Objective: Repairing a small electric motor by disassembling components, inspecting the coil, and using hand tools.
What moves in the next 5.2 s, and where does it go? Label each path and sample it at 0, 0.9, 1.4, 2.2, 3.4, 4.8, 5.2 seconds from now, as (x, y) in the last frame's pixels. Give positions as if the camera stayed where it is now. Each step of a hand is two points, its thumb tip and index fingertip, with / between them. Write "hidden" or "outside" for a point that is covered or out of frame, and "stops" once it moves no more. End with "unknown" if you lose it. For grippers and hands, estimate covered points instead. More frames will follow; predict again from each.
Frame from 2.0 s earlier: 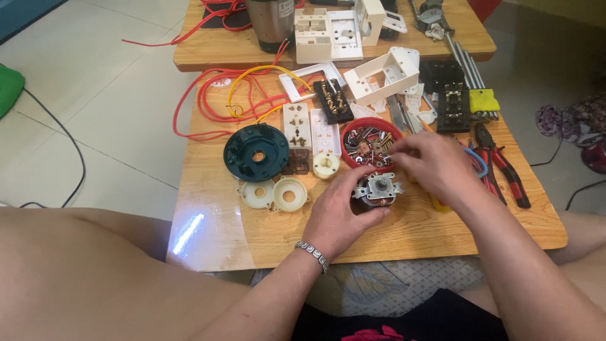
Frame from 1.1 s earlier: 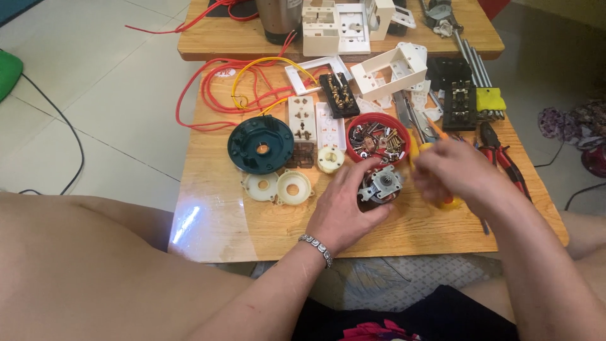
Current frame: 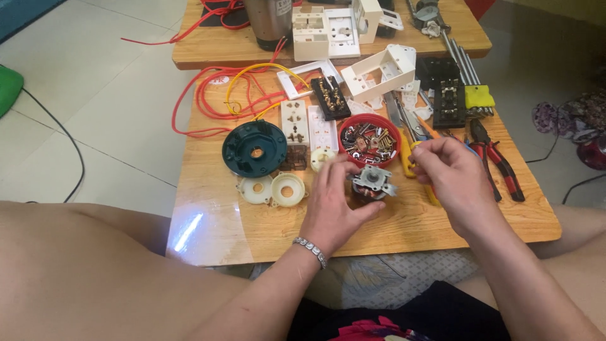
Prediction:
small electric motor: (372, 184) (373, 185) (372, 186) (374, 185) (366, 188) (350, 176) (350, 175)
left hand: (381, 206)/(357, 172) (386, 210)/(368, 165) (386, 212)/(368, 165) (373, 167)/(355, 168) (371, 164)/(362, 173) (366, 188)/(349, 155) (366, 187)/(351, 155)
right hand: (418, 153)/(418, 151) (403, 185)/(403, 172) (418, 179)/(412, 170) (402, 167)/(400, 191) (378, 182)/(374, 188) (444, 163)/(457, 158) (430, 159)/(445, 146)

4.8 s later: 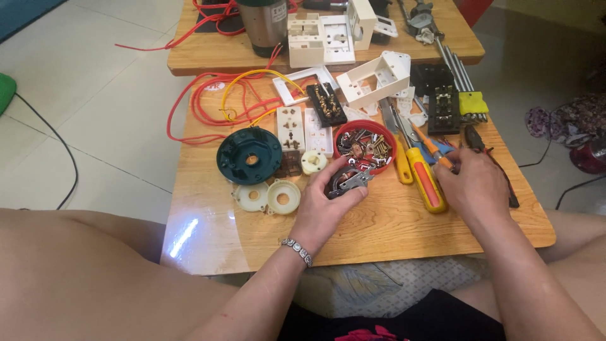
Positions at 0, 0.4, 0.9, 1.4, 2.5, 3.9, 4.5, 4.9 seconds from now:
long screwdriver with yellow and red handle: (415, 157) (415, 157) (425, 161) (437, 190) (401, 216) (443, 255) stops
left hand: (363, 194)/(346, 160) (362, 193)/(347, 161) (361, 193)/(344, 160) (367, 193)/(339, 157) (362, 186)/(332, 152) (355, 188)/(334, 156) stops
right hand: (440, 168)/(453, 163) (426, 164)/(440, 151) (447, 174)/(439, 171) (444, 185)/(424, 201) (397, 227)/(397, 238) (446, 280)/(449, 272) (448, 281)/(448, 273) (457, 264)/(444, 289)

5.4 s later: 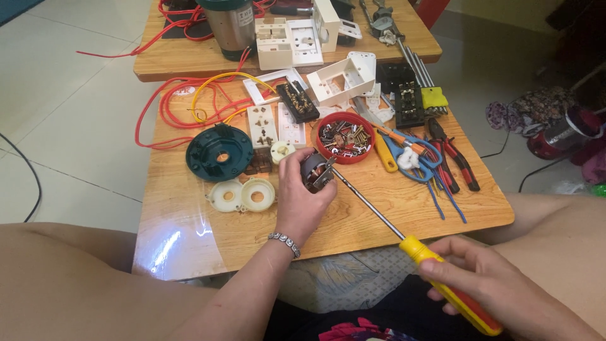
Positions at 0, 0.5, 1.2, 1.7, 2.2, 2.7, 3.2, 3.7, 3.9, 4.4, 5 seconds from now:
small electric motor: (315, 171) (316, 171) (317, 171) (316, 171) (316, 171) (316, 173) (316, 173) (317, 172) (317, 171) (317, 168) (327, 168)
long screwdriver with yellow and red handle: (409, 244) (412, 241) (415, 241) (414, 239) (416, 235) (416, 240) (413, 242) (415, 237) (419, 236) (382, 174) (360, 155)
left hand: (333, 183)/(313, 150) (332, 183)/(313, 150) (333, 183)/(313, 151) (334, 182)/(310, 151) (331, 181)/(309, 150) (332, 183)/(312, 152) (331, 184)/(312, 151) (332, 183)/(313, 151) (331, 183)/(312, 150) (314, 155)/(314, 140) (323, 159)/(318, 159)
right hand: (425, 263)/(421, 268) (435, 255)/(427, 270) (431, 253)/(425, 260) (434, 257)/(429, 256) (438, 253)/(433, 262) (436, 254)/(427, 262) (435, 250)/(430, 275) (444, 238)/(430, 264) (452, 235)/(417, 260) (386, 193)/(398, 179) (360, 164)/(364, 150)

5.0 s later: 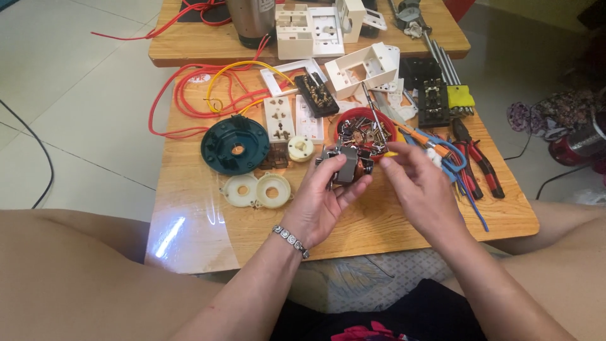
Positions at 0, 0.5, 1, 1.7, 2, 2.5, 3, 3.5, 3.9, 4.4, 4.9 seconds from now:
small electric motor: (347, 165) (355, 168) (354, 167) (353, 167) (354, 169) (355, 169) (355, 171) (354, 168) (363, 167) (352, 180) (354, 174)
left hand: (344, 156)/(337, 155) (353, 157)/(348, 148) (346, 151)/(348, 147) (338, 154)/(349, 140) (340, 159)/(348, 143) (343, 159)/(352, 145) (345, 160)/(351, 149) (330, 150)/(341, 134) (350, 145)/(358, 136) (359, 154)/(346, 173) (367, 172)/(354, 179)
right hand: (381, 162)/(386, 147) (380, 168)/(372, 157) (373, 168)/(368, 152) (373, 173)/(369, 148) (380, 172)/(373, 152) (377, 174)/(371, 149) (374, 174)/(369, 150) (367, 160)/(367, 159) (386, 146)/(367, 169) (371, 151)/(354, 171) (374, 148)/(353, 172)

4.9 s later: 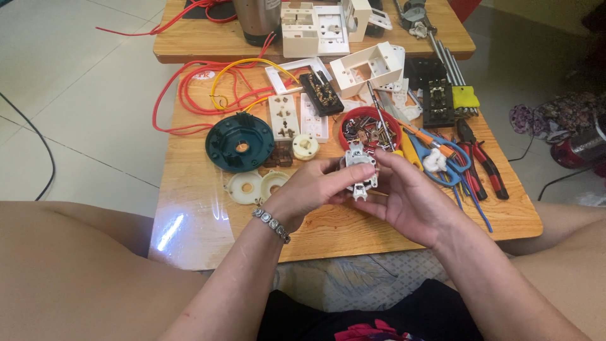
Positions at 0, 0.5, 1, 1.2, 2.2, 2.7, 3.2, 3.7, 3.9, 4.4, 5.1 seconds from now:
small electric motor: (360, 171) (364, 171) (367, 166) (367, 166) (372, 171) (370, 165) (336, 151) (347, 137) (318, 115) (292, 113) (296, 116)
long screwdriver with yellow and red handle: (397, 152) (397, 152) (397, 152) (397, 152) (397, 152) (397, 152) (400, 147) (412, 153) (407, 162) (407, 202) (400, 206)
left hand: (374, 169)/(359, 177) (369, 160)/(350, 162) (370, 155)/(359, 166) (370, 158)/(360, 169) (369, 130)/(362, 162) (374, 139)/(360, 153) (354, 144)/(336, 140) (371, 139)/(342, 123) (341, 118)/(315, 102) (310, 123)/(278, 97) (312, 131)/(283, 96)
right hand: (380, 145)/(358, 169) (377, 149)/(363, 162) (379, 153)/(366, 160) (379, 157)/(365, 161) (380, 168)/(368, 151) (375, 154)/(360, 145) (388, 149)/(398, 141) (406, 165)/(417, 151) (398, 175)/(405, 159) (405, 227)/(411, 207) (401, 229)/(405, 211)

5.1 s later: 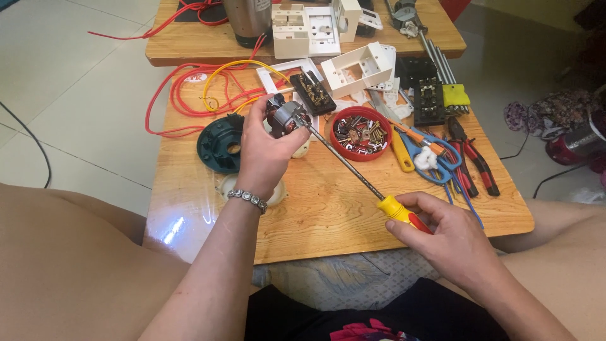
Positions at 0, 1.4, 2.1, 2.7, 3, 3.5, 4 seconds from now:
small electric motor: (287, 117) (282, 121) (283, 121) (291, 124) stops
left hand: (302, 132)/(274, 97) (300, 138)/(269, 97) (299, 134)/(270, 102) (271, 118)/(279, 93) (280, 113)/(280, 94) (289, 114)/(281, 91) (292, 114)/(279, 92)
right hand: (392, 227)/(396, 210) (390, 243)/(392, 215) (403, 213)/(390, 204) (417, 213)/(400, 207) (420, 217)/(404, 208) (418, 219)/(403, 209) (415, 225)/(398, 215)

